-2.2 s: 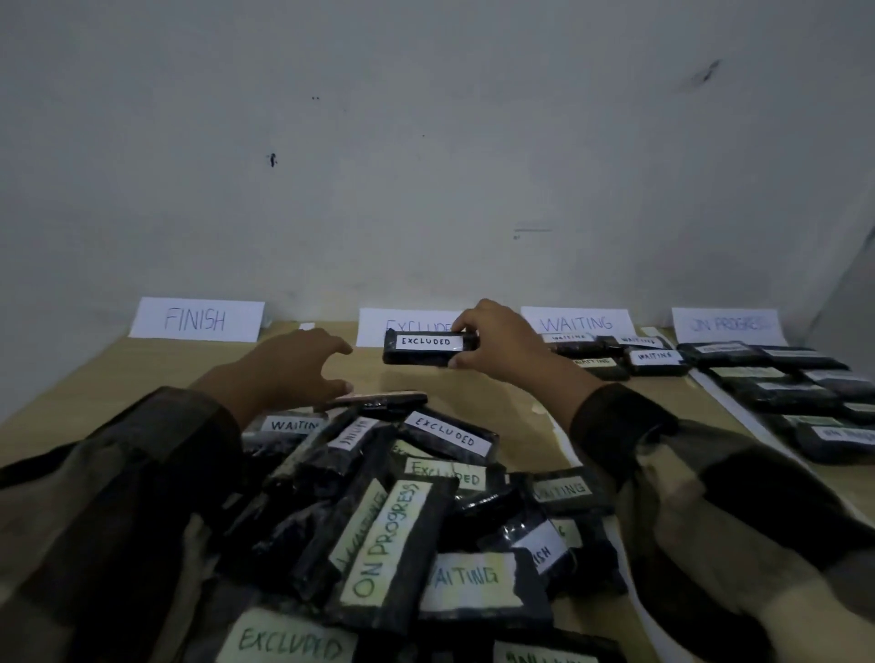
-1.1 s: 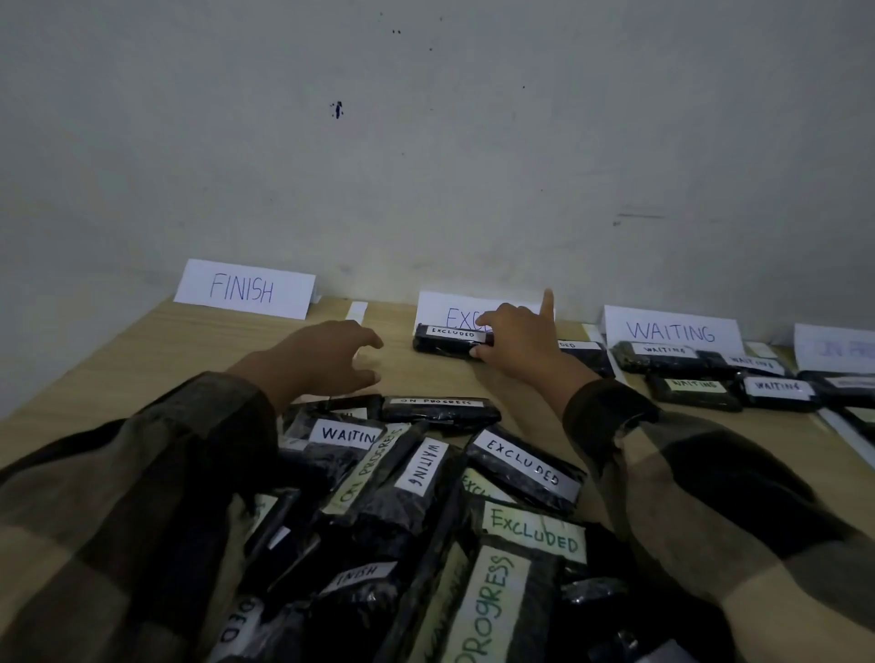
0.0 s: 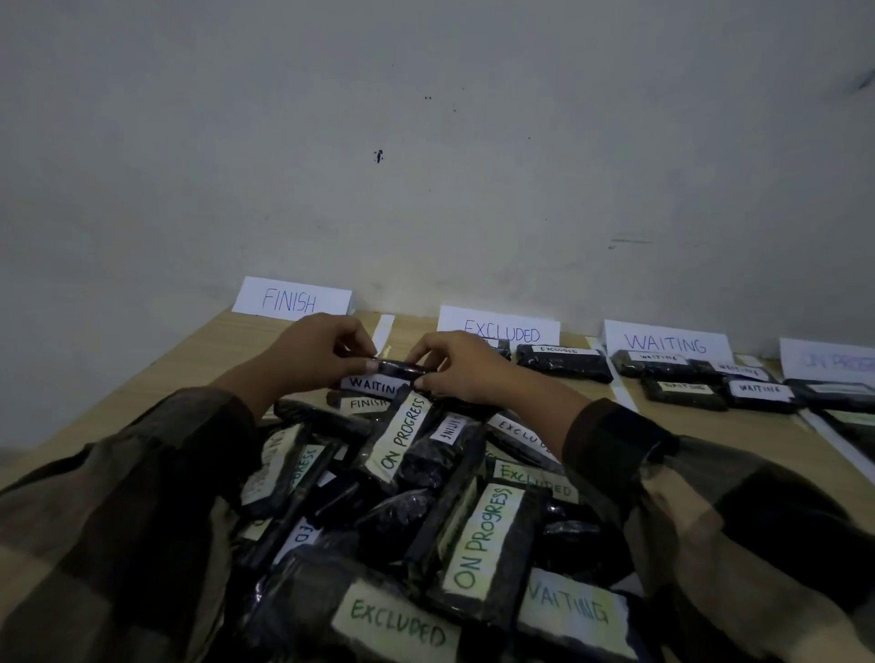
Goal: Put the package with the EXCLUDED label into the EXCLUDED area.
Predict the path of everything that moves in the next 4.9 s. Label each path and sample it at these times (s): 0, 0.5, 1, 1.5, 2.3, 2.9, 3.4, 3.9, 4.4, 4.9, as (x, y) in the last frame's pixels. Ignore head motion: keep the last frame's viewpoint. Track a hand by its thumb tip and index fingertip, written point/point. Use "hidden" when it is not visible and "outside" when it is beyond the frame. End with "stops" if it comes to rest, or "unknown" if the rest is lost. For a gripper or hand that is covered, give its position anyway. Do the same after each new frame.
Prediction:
black package with white WAITING label: (375, 383) (434, 349) (614, 361) (760, 392) (779, 428) (794, 428) stops
black package with yellow EXCLUDED label: (533, 483) (533, 483) (533, 483) (533, 483) (533, 483) (533, 483) (533, 483) (533, 483) (559, 469) (582, 402)
left hand: (377, 367)/(369, 357) (434, 321)/(426, 325) (549, 347)/(552, 313) (702, 391)/(703, 355) (726, 435)/(718, 402) (692, 414)/(692, 389) (610, 444)/(610, 426) (529, 446)/(540, 446) (540, 456)/(534, 451) (549, 370)/(541, 382)
right hand: (413, 383)/(405, 364) (449, 374)/(443, 310) (623, 388)/(624, 332) (773, 417)/(775, 364) (801, 446)/(792, 401) (779, 416)/(770, 383) (638, 464)/(624, 434) (563, 496)/(563, 477) (575, 470)/(585, 456) (591, 431)/(589, 369)

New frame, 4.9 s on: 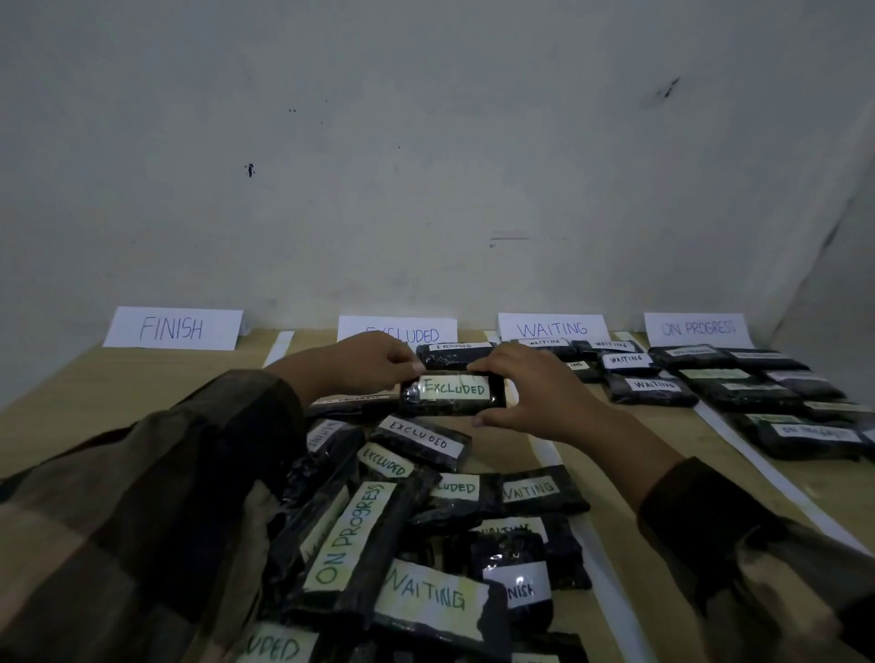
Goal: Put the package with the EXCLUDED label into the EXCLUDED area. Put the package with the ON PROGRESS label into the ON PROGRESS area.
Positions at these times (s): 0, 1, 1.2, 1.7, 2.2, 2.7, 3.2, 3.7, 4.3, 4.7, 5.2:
black package with yellow EXCLUDED label: (454, 391) (468, 377) stops
black package with yellow ON PROGRESS label: hidden hidden hidden (269, 458) (269, 458) (278, 445) (256, 411) (298, 372) (547, 379) (712, 420) (864, 473)
left hand: (424, 365)/(421, 378) (414, 386)/(417, 359) (410, 382)/(413, 354) (344, 375)/(352, 356) (252, 420)/(267, 396) (282, 456)/(253, 458) (241, 428)/(255, 393) (278, 372)/(286, 354) (480, 379)/(478, 335) (640, 404)/(635, 360) (785, 473)/(772, 427)
right hand: (467, 418)/(464, 360) (481, 390)/(482, 349) (483, 389)/(480, 351) (413, 395)/(408, 375) (342, 405)/(331, 395) (335, 412)/(316, 422) (298, 407)/(292, 371) (326, 388)/(309, 328) (552, 404)/(538, 346) (714, 442)/(698, 386) (874, 504)/(853, 451)

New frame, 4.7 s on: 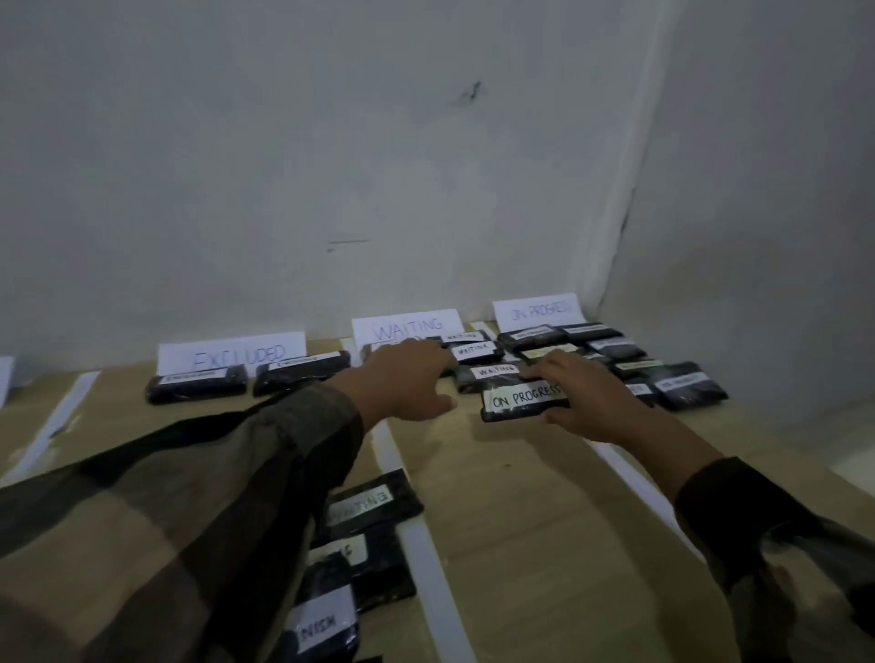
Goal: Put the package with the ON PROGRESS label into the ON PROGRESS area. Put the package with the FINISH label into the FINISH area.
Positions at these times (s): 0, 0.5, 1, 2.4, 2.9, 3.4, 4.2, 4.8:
black package with yellow ON PROGRESS label: (526, 398) (647, 420) (651, 426) (608, 452) stops
small squarish black package with white FINISH label: (317, 619) (317, 619) (317, 619) (317, 619) (317, 619) (309, 600) (317, 497) (167, 424)
left hand: (460, 395)/(459, 352) (588, 434)/(581, 394) (594, 444)/(585, 415) (317, 479)/(336, 440) (223, 562)/(257, 520) (198, 549)/(229, 510) (276, 518)/(289, 481) (83, 428)/(96, 404)
right hand: (535, 417)/(520, 367) (659, 444)/(643, 402) (671, 442)/(646, 420) (327, 529)/(316, 510) (238, 659)/(276, 582) outside/(236, 598) (317, 481)/(290, 458) (151, 489)/(147, 380)

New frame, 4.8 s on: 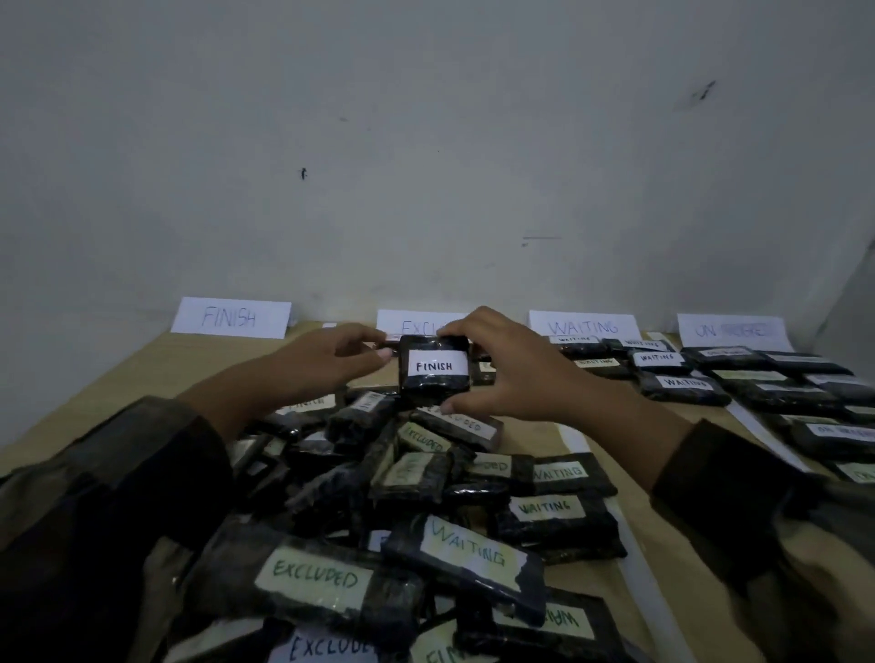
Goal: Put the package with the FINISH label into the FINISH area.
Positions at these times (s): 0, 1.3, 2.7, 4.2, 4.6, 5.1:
small squarish black package with white FINISH label: (436, 365) (277, 336) stops
flat black package with yellow FINISH label: (306, 406) (306, 406) (290, 354) (213, 347) stops
left hand: (399, 354)/(393, 341) (250, 363)/(247, 340) (252, 349)/(252, 352) (175, 367)/(171, 340) (180, 360)/(180, 334) (222, 410)/(236, 391)
right hand: (438, 408)/(433, 329) (272, 352)/(289, 326) (299, 379)/(279, 312) (204, 343)/(213, 324) (199, 347)/(206, 331) (210, 416)/(243, 416)

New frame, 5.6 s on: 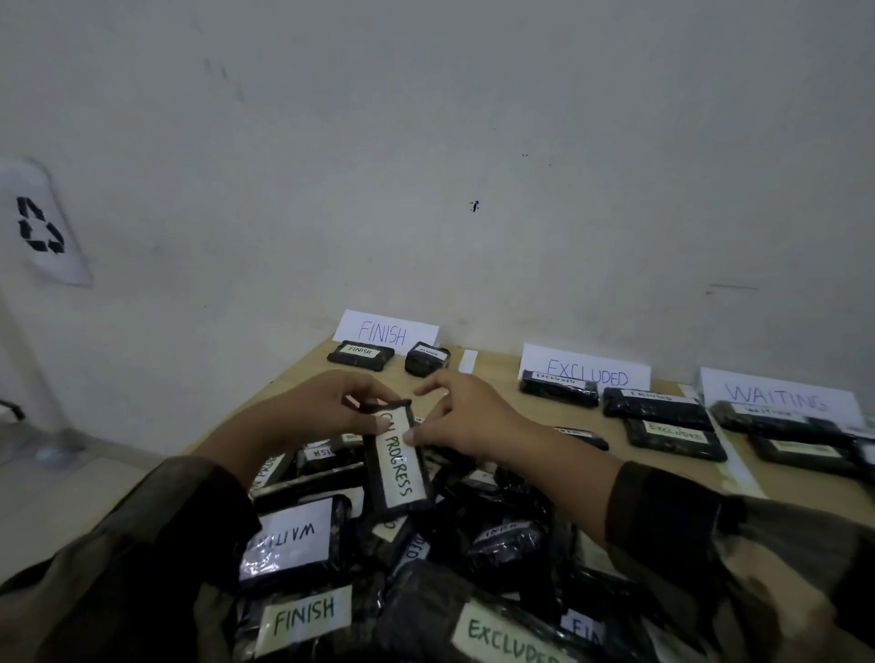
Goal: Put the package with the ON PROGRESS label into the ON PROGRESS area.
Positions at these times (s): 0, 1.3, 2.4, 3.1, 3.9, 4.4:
black package with yellow ON PROGRESS label: (398, 461) outside outside outside outside outside
left hand: (393, 425)/(402, 403) (810, 459)/(805, 398) outside outside outside (762, 475)/(758, 428)
right hand: (395, 439)/(410, 397) outside outside outside outside (833, 504)/(814, 455)

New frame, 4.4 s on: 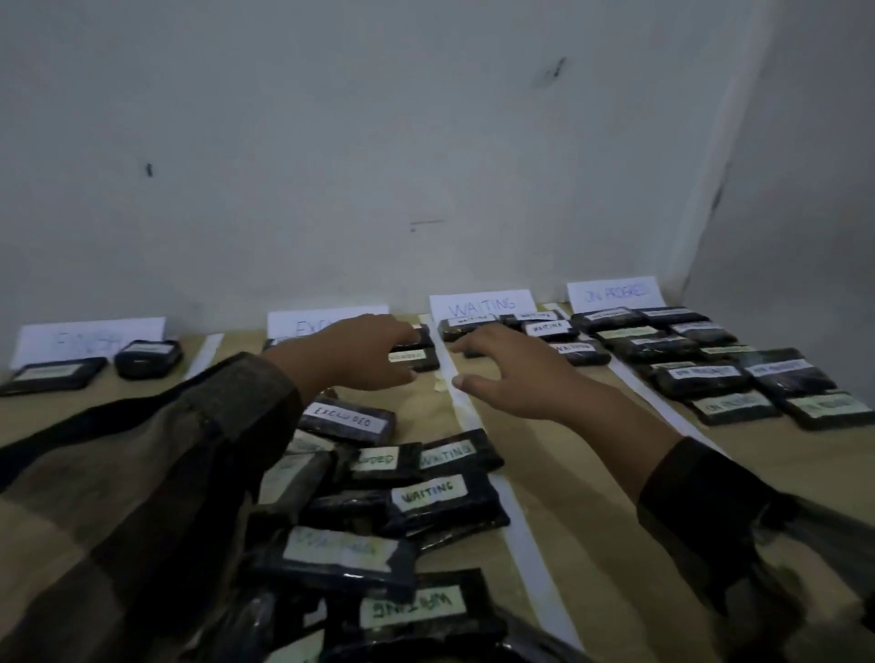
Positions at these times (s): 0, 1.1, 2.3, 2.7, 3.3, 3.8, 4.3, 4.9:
slim black package with yellow ON PROGRESS label: hidden (51, 531) (133, 413) (289, 352) (566, 340) (741, 381) (765, 430) (760, 430)
left hand: (419, 370)/(422, 333) (33, 469)/(52, 434) (95, 423)/(99, 409) (221, 343)/(235, 332) (499, 339)/(506, 300) (675, 391)/(680, 353) (725, 447)/(717, 412) (701, 443)/(698, 409)
right hand: (449, 375)/(446, 343) (88, 461)/(58, 445) (156, 427)/(136, 377) (304, 369)/(290, 322) (576, 364)/(577, 316) (766, 403)/(758, 358) (792, 442)/(767, 401) (789, 443)/(765, 410)

